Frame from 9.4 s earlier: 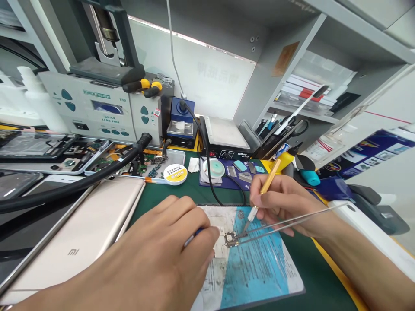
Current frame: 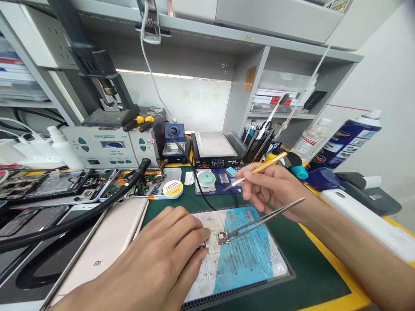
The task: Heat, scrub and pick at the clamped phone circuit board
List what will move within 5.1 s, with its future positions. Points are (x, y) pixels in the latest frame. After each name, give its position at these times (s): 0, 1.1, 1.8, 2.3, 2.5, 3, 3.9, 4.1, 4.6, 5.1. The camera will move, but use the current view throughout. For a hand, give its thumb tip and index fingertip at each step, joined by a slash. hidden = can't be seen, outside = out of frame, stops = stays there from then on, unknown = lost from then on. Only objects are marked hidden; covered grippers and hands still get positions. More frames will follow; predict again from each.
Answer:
gold-handled craft knife: (256, 170) (305, 197) (288, 202) (292, 196) (295, 190) (273, 200) (298, 221) (288, 212) (252, 195) (245, 207)
metal tweezers: (266, 218) (247, 220) (245, 210) (250, 206) (249, 204) (244, 194) (260, 178) (238, 188) (187, 190) (199, 212)
phone circuit board with blue tab: (211, 243) (214, 248) (216, 250) (217, 250) (217, 249) (218, 254) (234, 267) (234, 267) (234, 267) (218, 258)
left hand: (205, 247)/(213, 241) (202, 252)/(214, 244) (204, 254)/(219, 253) (205, 253)/(218, 252) (205, 256)/(217, 248) (202, 254)/(213, 240) (268, 207)/(259, 201) (250, 212)/(240, 203) (203, 218)/(188, 220) (224, 240)/(205, 242)
right hand: (242, 173)/(237, 181) (260, 211)/(259, 213) (247, 200)/(254, 215) (252, 191)/(260, 206) (256, 183)/(262, 196) (241, 192)/(251, 205) (260, 200)/(257, 208) (260, 194)/(252, 198) (234, 216)/(243, 232) (232, 217)/(230, 225)

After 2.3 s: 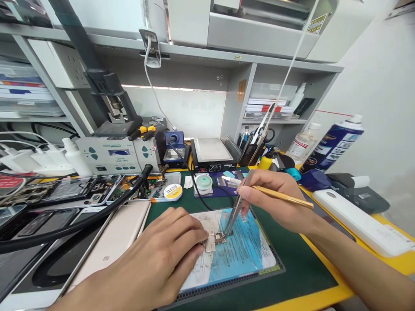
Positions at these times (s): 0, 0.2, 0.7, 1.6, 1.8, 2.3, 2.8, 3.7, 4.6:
gold-handled craft knife: (271, 193) (274, 188) (259, 198) (278, 215) (271, 207) (241, 194) (236, 205) (241, 198) (240, 198)
metal tweezers: (238, 203) (237, 202) (235, 194) (247, 179) (228, 188) (184, 191) (194, 209) (185, 199) (184, 214)
phone circuit board with blue tab: (210, 243) (210, 241) (210, 244) (223, 254) (223, 254) (223, 254) (211, 250) (209, 242) (209, 242)
left hand: (200, 247)/(212, 245) (201, 249)/(211, 242) (197, 247)/(207, 234) (250, 203)/(245, 198) (236, 207)/(229, 201) (197, 214)/(185, 217) (214, 231)/(199, 235) (197, 211)/(199, 210) (195, 224)/(203, 215)
right hand: (238, 190)/(247, 203) (241, 182)/(249, 194) (231, 192)/(241, 204) (245, 196)/(244, 205) (245, 192)/(240, 196) (224, 212)/(234, 227) (223, 213)/(222, 221) (217, 208)/(228, 213) (213, 210)/(225, 216)

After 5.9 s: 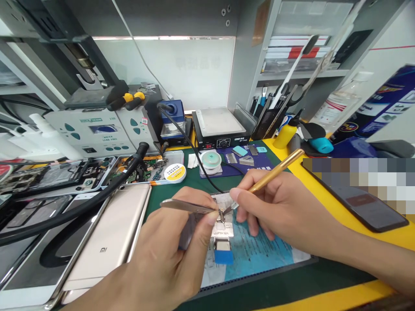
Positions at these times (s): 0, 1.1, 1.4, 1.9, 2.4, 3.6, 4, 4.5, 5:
gold-handled craft knife: (263, 181) (264, 182) (263, 182) (264, 183) (264, 184) (264, 181) (265, 181) (273, 195) (271, 198)
metal tweezers: (192, 207) (194, 209) (193, 209) (193, 209) (193, 210) (202, 210) (199, 208) (199, 203) (201, 204)
left hand: (204, 215)/(216, 210) (205, 216)/(218, 213) (205, 219)/(218, 215) (205, 218)/(219, 215) (205, 217)/(219, 214) (207, 220)/(215, 222) (205, 217)/(212, 220) (204, 217)/(207, 220) (203, 216)/(207, 222)
right hand: (226, 199)/(242, 204) (228, 201)/(244, 208) (228, 202)/(243, 210) (229, 204)/(243, 210) (229, 205)/(244, 212) (224, 197)/(239, 203) (224, 198)/(239, 203) (228, 202)/(238, 215) (229, 203)/(237, 216)

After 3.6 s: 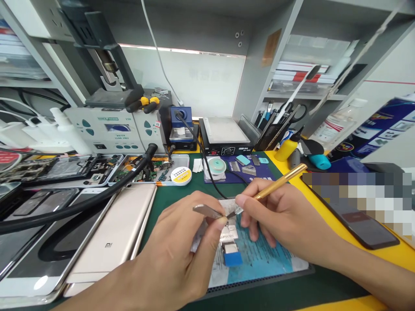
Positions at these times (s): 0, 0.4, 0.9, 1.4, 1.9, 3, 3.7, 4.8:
gold-handled craft knife: (268, 190) (269, 190) (277, 204) (275, 206) (276, 208) (274, 184) (271, 177) (267, 183)
metal tweezers: (211, 213) (208, 210) (209, 206) (210, 206) (210, 207) (204, 212) (170, 199) (161, 169)
left hand: (215, 222)/(224, 225) (213, 219)/(221, 222) (212, 219)/(217, 222) (211, 218)/(216, 223) (213, 219)/(216, 224) (211, 220)/(221, 217) (192, 203)/(201, 196) (191, 177)/(183, 175)
right hand: (230, 202)/(244, 209) (230, 203)/(243, 209) (235, 207)/(242, 220) (235, 208)/(242, 222) (237, 208)/(244, 225) (244, 189)/(258, 203) (251, 169)/(259, 187) (242, 185)/(247, 199)

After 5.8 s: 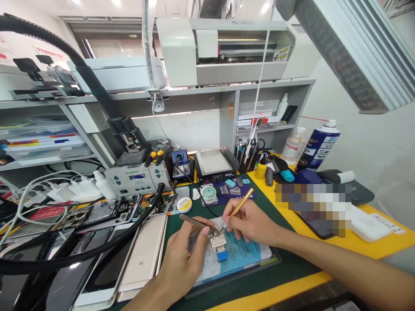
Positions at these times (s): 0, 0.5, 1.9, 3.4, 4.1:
right hand: (226, 222)/(228, 223) (225, 225)/(227, 225) (224, 220)/(225, 222) (219, 216)/(227, 218) (218, 217)/(228, 218)

